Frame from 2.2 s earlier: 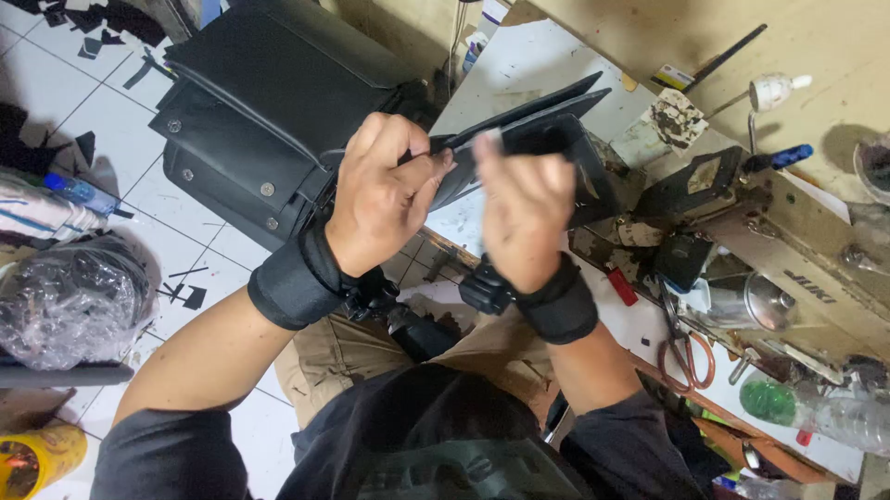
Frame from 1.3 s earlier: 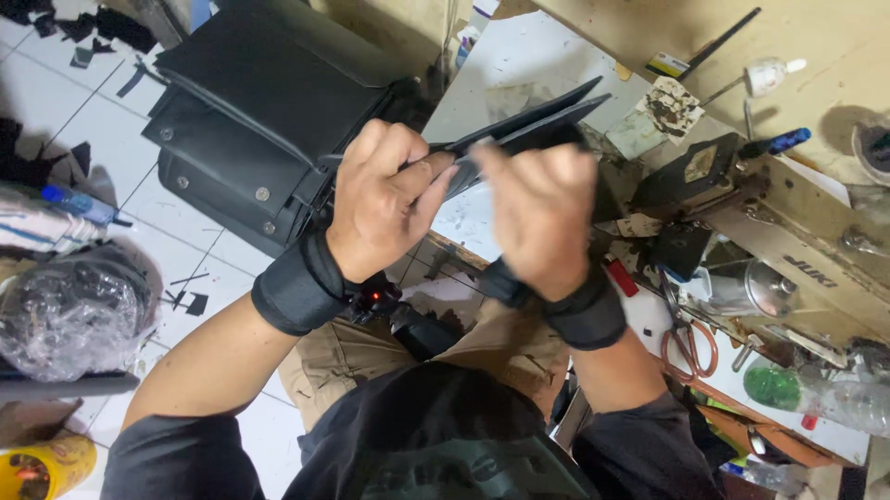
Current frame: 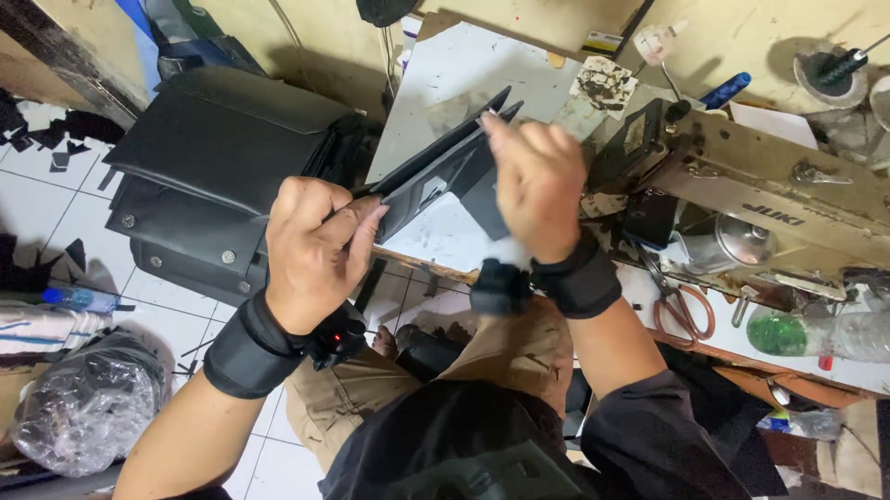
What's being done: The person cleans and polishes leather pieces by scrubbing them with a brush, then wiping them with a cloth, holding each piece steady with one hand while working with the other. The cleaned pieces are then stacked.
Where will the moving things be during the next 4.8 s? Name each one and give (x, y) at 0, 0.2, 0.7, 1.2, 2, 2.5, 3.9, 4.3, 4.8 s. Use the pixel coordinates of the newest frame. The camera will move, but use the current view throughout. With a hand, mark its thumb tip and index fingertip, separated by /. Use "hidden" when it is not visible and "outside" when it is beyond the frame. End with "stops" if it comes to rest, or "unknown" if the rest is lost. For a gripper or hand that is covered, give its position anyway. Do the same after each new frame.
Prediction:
black leather piece with flaps: (445, 164) (439, 164) (427, 161) (425, 165) (424, 170) (426, 163) (437, 158) stops
small reddish sandpaper piece: (487, 118) (487, 112) (474, 104) (492, 97) (467, 131) (405, 175) (411, 169) (380, 188) (491, 120)
left hand: (378, 213)/(374, 200) (372, 213)/(370, 201) (362, 219)/(357, 206) (364, 222)/(365, 204) (365, 221)/(364, 207) (372, 220)/(366, 202) (369, 218)/(370, 199) (368, 210)/(361, 213) (360, 217)/(364, 204)
right hand: (502, 142)/(490, 119) (498, 139)/(484, 109) (486, 134)/(467, 104) (501, 125)/(484, 100) (475, 152)/(460, 126) (431, 208)/(399, 171) (430, 207)/(402, 172) (410, 221)/(377, 187) (502, 155)/(484, 118)

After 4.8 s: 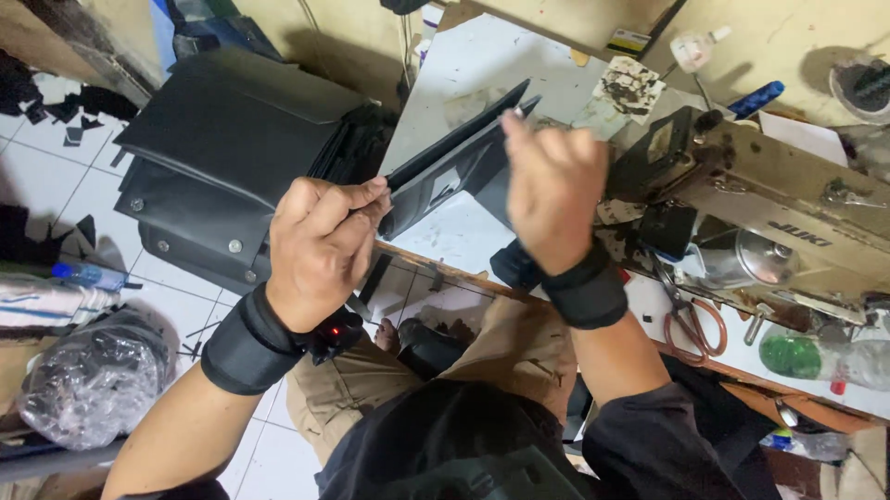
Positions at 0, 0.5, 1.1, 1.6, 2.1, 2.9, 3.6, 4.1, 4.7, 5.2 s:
small reddish sandpaper piece: (512, 117) (525, 100) (522, 118) (484, 122) (425, 166) (403, 184) (409, 192) (508, 119) (521, 111) (497, 116)
right hand: (522, 152)/(504, 114) (543, 124)/(526, 96) (529, 122)/(523, 110) (501, 154)/(481, 119) (441, 195)/(416, 163) (425, 214)/(392, 188) (446, 198)/(406, 187) (518, 143)/(501, 116) (536, 138)/(517, 110) (509, 151)/(491, 111)

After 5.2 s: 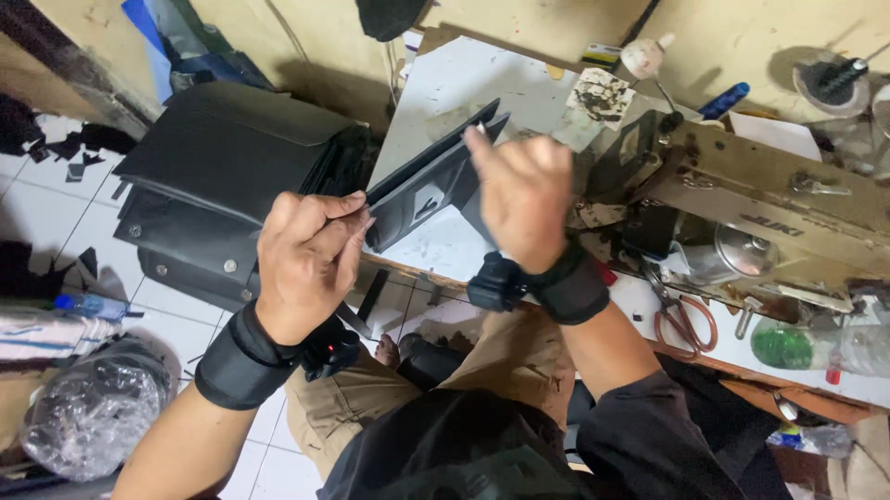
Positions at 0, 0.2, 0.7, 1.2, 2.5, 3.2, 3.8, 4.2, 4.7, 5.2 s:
black leather piece with flaps: (434, 175) (432, 178) (426, 185) (416, 189) (414, 221) (415, 168) (407, 175) (406, 180) (397, 179) (375, 175)
small reddish sandpaper piece: (476, 132) (453, 152) (443, 158) (438, 175) (468, 203) (482, 159) (397, 187) (375, 238) (354, 256) (360, 237)
left hand: (364, 228)/(366, 211) (365, 229)/(371, 212) (369, 231)/(369, 215) (360, 203)/(362, 194) (392, 173)/(365, 143) (370, 221)/(360, 208) (374, 265)/(366, 243) (370, 267)/(368, 248) (360, 261)/(361, 245) (366, 259)/(362, 247)
right hand: (489, 165)/(469, 128) (465, 173)/(449, 147) (459, 187)/(438, 155) (432, 203)/(434, 157) (455, 237)/(452, 155) (494, 175)/(485, 143) (407, 218)/(387, 192) (409, 232)/(377, 212) (392, 255)/(355, 236) (389, 248)/(356, 237)

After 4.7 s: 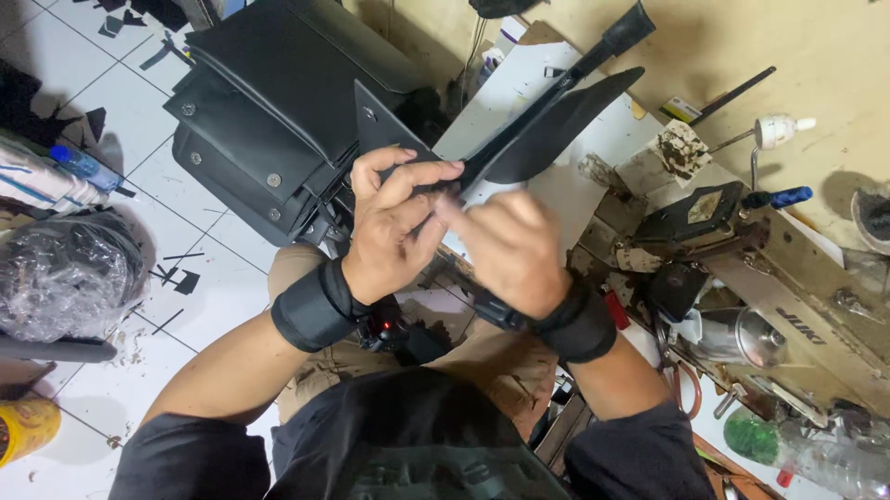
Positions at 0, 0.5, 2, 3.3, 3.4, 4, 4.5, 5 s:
black leather piece with flaps: (512, 139) (492, 129) (530, 165) (523, 163) (531, 161) (525, 163) (526, 176) (515, 188)
small reddish sandpaper piece: (445, 203) (458, 186) (548, 151) (553, 145) (489, 180) (472, 186) (452, 215) (452, 214)
left hand: (446, 210)/(455, 194) (453, 210)/(455, 196) (454, 227)/(454, 209) (453, 225)/(456, 210) (456, 225)/(454, 209) (449, 221)/(449, 208) (456, 225)/(457, 209) (451, 235)/(454, 221)
right hand: (479, 214)/(457, 183) (479, 205)/(459, 183) (571, 169)/(561, 139) (545, 171)/(543, 144) (507, 198)/(505, 170) (492, 208)/(481, 180) (469, 230)/(454, 214) (481, 233)/(453, 217)

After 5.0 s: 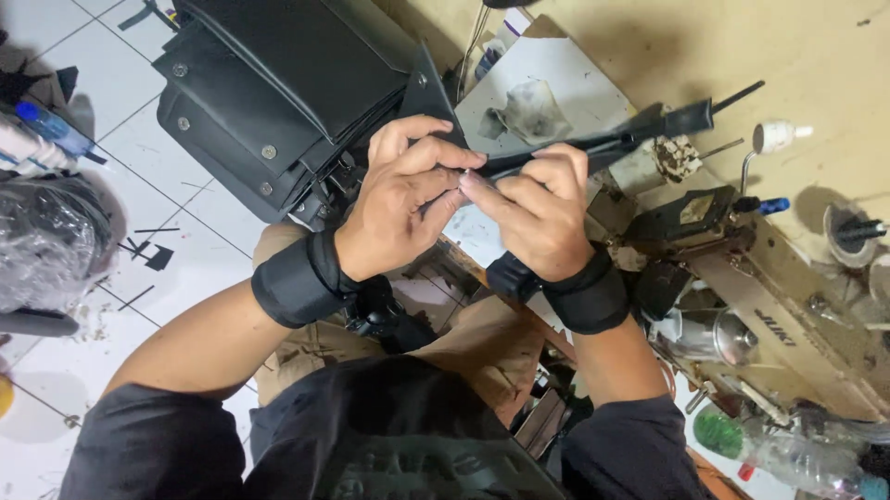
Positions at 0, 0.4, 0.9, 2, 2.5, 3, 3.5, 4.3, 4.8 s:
black leather piece with flaps: (535, 156) (532, 161) (526, 177) (525, 166) (536, 155) (528, 154) (527, 155) (531, 147) (548, 142)
small reddish sandpaper piece: (467, 178) (465, 192) (504, 180) (539, 161) (604, 130) (588, 127) (555, 136) (586, 120) (620, 106)
right hand: (495, 201)/(470, 180) (503, 223)/(472, 197) (531, 196)/(501, 177) (551, 177)/(542, 160) (603, 160)/(588, 139) (589, 155)/(584, 128) (561, 153)/(567, 126) (579, 153)/(583, 115) (605, 131)/(613, 98)

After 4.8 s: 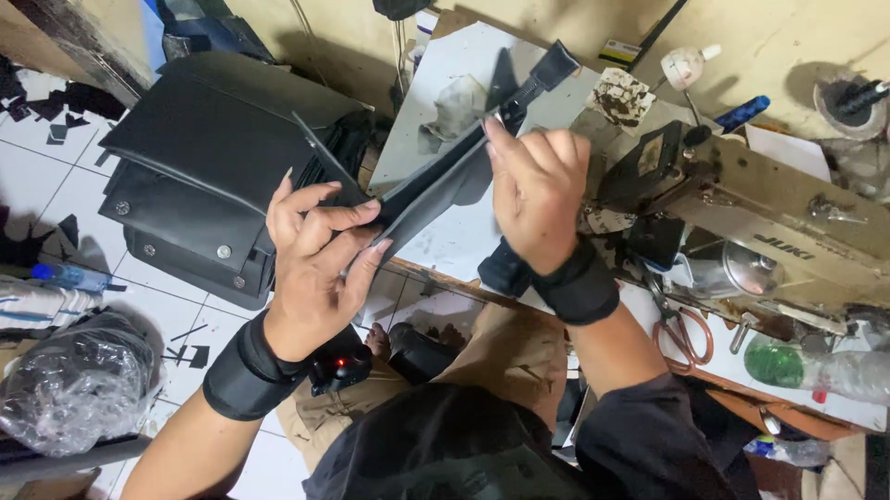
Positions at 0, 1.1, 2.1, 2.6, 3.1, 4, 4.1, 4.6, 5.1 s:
black leather piece with flaps: (438, 181) (431, 180) (431, 172) (423, 180) (421, 189) (445, 175) (456, 161) (445, 170) (438, 172)
small reddish sandpaper piece: (491, 125) (468, 137) (380, 217) (428, 172) (466, 124) (480, 141) (429, 187) (425, 191) (465, 137)
left hand: (384, 250)/(380, 234) (378, 249)/(374, 235) (382, 251)/(374, 236) (376, 259)/(368, 249) (376, 271)/(371, 260) (392, 249)/(390, 234) (399, 239)/(392, 224) (397, 243)/(392, 231) (391, 246)/(386, 231)
right hand: (488, 151)/(479, 121) (463, 174)/(452, 147) (408, 247)/(374, 223) (462, 185)/(435, 154) (469, 145)/(461, 126) (488, 161)/(480, 133) (448, 206)/(437, 175) (443, 207)/(423, 182) (475, 165)/(458, 141)

